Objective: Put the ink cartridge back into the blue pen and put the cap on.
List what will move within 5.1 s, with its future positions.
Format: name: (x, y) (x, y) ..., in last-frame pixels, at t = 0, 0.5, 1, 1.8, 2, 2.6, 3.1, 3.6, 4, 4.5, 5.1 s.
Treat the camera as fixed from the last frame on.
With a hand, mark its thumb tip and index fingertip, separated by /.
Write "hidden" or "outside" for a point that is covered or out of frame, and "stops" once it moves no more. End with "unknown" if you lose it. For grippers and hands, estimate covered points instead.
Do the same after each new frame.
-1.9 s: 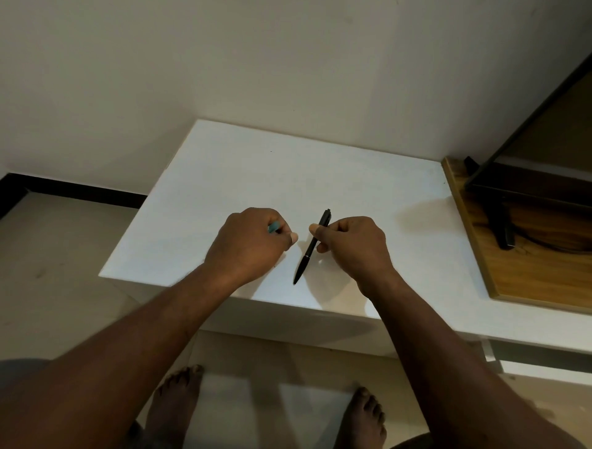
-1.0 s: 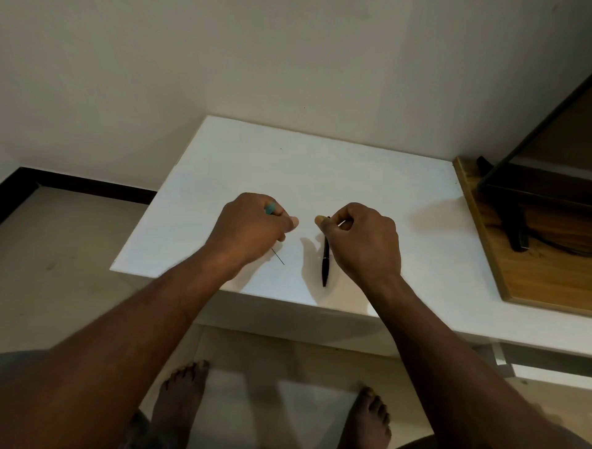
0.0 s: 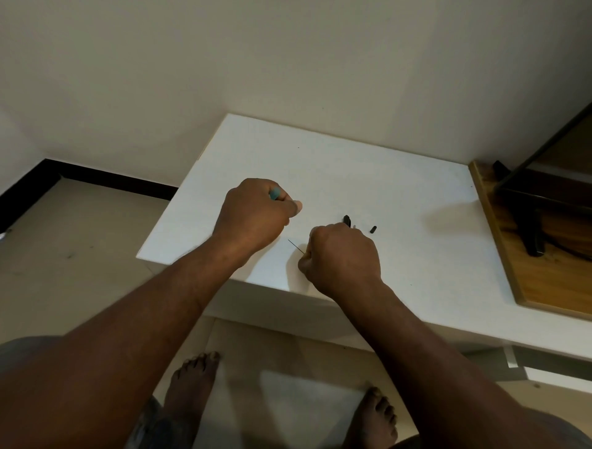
clear teal refill case: (275, 193) (267, 193) (266, 195) (273, 196) (276, 194) (284, 204) (286, 207) (296, 220) (304, 224) (303, 224) hidden
thin refill lead: (297, 247) (293, 245) (294, 244) (305, 219) (309, 214) (309, 209) (307, 215) (304, 221) hidden hidden hidden
left hand: (295, 199)/(287, 208) (287, 199)/(279, 206) (286, 202)/(276, 208) (296, 202)/(296, 210) (303, 197)/(300, 205) (299, 200)/(286, 207) (299, 205)/(288, 207) (308, 220)/(298, 216) (321, 228)/(314, 228) (322, 232)/(317, 234) (311, 209)/(320, 224)
right hand: (311, 251)/(319, 256) (308, 245)/(315, 252) (308, 247)/(316, 254) (311, 223)/(314, 218) (322, 214)/(322, 219) (322, 209)/(323, 215) (319, 215)/(321, 218) (315, 218)/(315, 220) (317, 211)/(310, 214) (348, 233)/(331, 211) (349, 221)/(340, 210)

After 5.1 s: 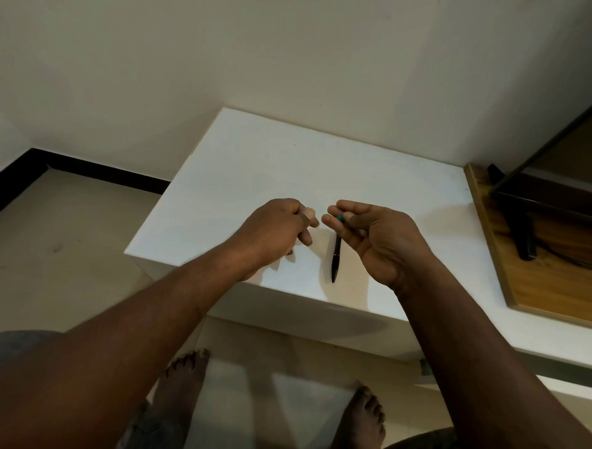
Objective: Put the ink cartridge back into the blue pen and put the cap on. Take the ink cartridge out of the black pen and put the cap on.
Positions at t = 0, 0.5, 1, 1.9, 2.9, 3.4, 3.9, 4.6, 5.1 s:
black mechanical pen: (337, 250) (337, 250) (337, 250) (337, 250) (337, 250) (337, 250) (337, 250) (337, 250) (343, 228)
clear teal refill case: hidden hidden (314, 215) (312, 218) (319, 227) (286, 224) stops
small teal case cap: (340, 218) (333, 212) (324, 212) (320, 215) (334, 215) (291, 212) (289, 214) stops
left hand: (309, 207)/(317, 222) (309, 209)/(321, 218) (312, 214)/(322, 219) (314, 218)/(322, 222) (318, 230)/(307, 231) (283, 228)/(267, 238) (286, 228)/(266, 237) (306, 232)/(289, 227) (353, 253)/(348, 237)
right hand: (346, 220)/(337, 209) (339, 218)/(338, 203) (332, 215)/(337, 207) (327, 221)/(337, 213) (337, 209)/(341, 211) (364, 202)/(365, 208) (356, 212)/(358, 220) (357, 226)/(351, 221) (365, 220)/(364, 220)

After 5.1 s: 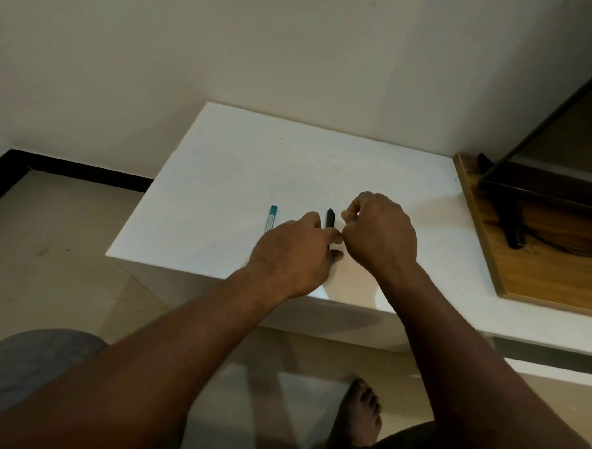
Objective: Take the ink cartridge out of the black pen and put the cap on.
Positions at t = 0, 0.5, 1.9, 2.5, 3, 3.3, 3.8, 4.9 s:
black mechanical pen: (330, 222) (318, 207) (322, 208) (322, 211) (321, 213) (318, 206) stops
left hand: (343, 248)/(338, 232) (311, 236)/(311, 214) (321, 225)/(318, 221) (314, 222)/(316, 215) (313, 222)/(316, 213) (313, 209)/(313, 205) stops
right hand: (354, 213)/(353, 213) (350, 225)/(343, 226) (352, 193)/(352, 190) (363, 183)/(356, 181) (361, 185)/(354, 186) (367, 189)/(359, 191) (363, 193)/(357, 198) (363, 193)/(360, 204)

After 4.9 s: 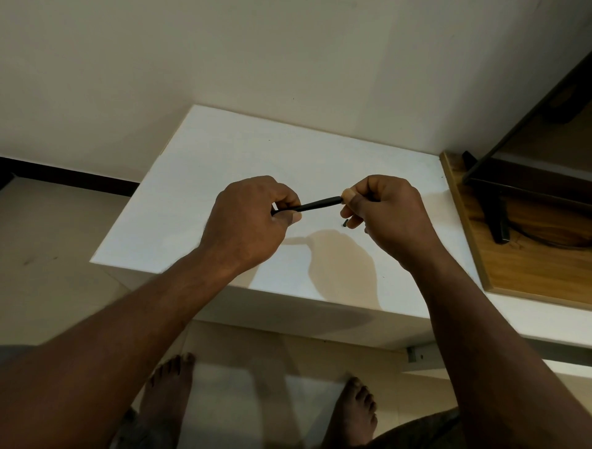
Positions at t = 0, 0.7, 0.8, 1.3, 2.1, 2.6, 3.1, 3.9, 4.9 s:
black mechanical pen: (305, 206) (308, 207) (308, 205) (307, 203) (303, 205) (300, 203) (301, 206) (303, 207) (326, 204)
small black pen cap: (345, 223) (345, 223) (345, 223) (345, 223) (345, 223) (344, 206) (344, 190) hidden (359, 169)
left hand: (297, 209)/(298, 205) (302, 210)/(302, 206) (302, 210)/(302, 206) (300, 208)/(299, 203) (296, 208)/(295, 207) (295, 205)/(292, 205) (294, 208)/(294, 207) (295, 210)/(294, 207) (314, 220)/(311, 216)
right hand: (350, 193)/(346, 204) (356, 178)/(350, 208) (361, 169)/(349, 202) (356, 190)/(350, 195) (360, 193)/(358, 206) (342, 233)/(337, 233) (352, 192)/(347, 187) (344, 190)/(340, 202) (348, 173)/(343, 186)

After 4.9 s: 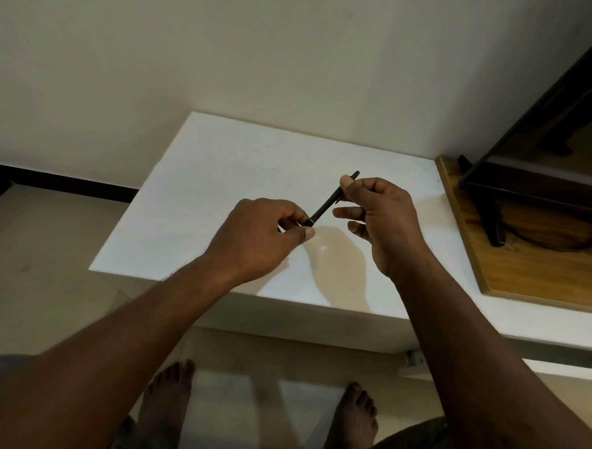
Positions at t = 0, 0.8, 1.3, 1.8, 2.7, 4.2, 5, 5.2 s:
black mechanical pen: (323, 209) (328, 211) (331, 217) (332, 220) (335, 225) (360, 215) (375, 217) (380, 218)
small black pen cap: (355, 175) (343, 166) (355, 174) hidden hidden (389, 170) (416, 177) (423, 183)
left hand: (312, 225)/(309, 221) (314, 232)/(320, 231) (315, 245)/(320, 241) (317, 248)/(319, 243) (320, 244)/(326, 243) (323, 270)/(330, 266) (326, 263)/(324, 267) (324, 271)/(323, 270)
right hand: (344, 179)/(340, 191) (329, 187)/(326, 196) (362, 173)/(343, 180) (355, 174)/(343, 186) (356, 164)/(329, 189) (381, 161)/(379, 205) (410, 168)/(400, 203) (416, 174)/(406, 204)

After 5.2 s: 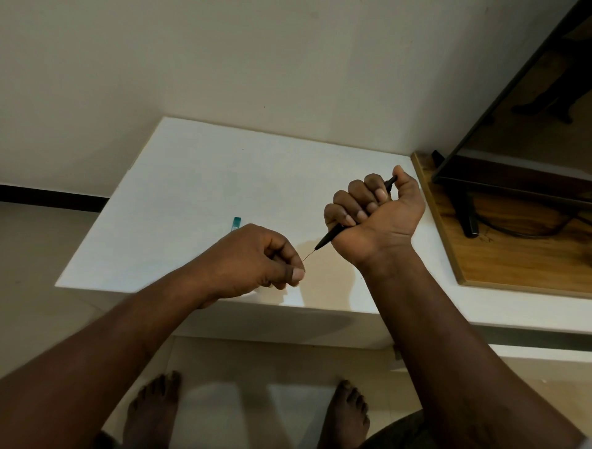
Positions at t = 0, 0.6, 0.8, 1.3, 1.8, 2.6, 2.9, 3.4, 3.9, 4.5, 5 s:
black mechanical pen: (354, 216) (355, 216) (351, 217) (350, 218) (348, 219) (347, 220) (342, 222) (337, 224) (333, 226) (334, 224) (322, 210)
small black pen cap: (393, 180) (390, 180) (385, 179) (383, 180) (380, 180) (379, 182) (373, 183) (366, 184) (360, 185) (364, 185) (341, 169)
left hand: (302, 271)/(301, 271) (302, 270)/(288, 267) (306, 268)/(290, 265) (307, 269)/(291, 267) (307, 271)/(290, 268) (311, 272)/(289, 269) (313, 272)/(289, 268) (312, 271)/(290, 269) (311, 269)/(281, 266) (302, 264)/(266, 261) (301, 255)/(269, 257)
right hand: (387, 171)/(378, 201) (385, 172)/(376, 200) (384, 170)/(372, 199) (384, 170)/(370, 200) (379, 171)/(367, 200) (376, 171)/(366, 202) (371, 173)/(362, 204) (363, 174)/(355, 206) (358, 175)/(350, 208) (358, 176)/(352, 207) (341, 177)/(314, 200)

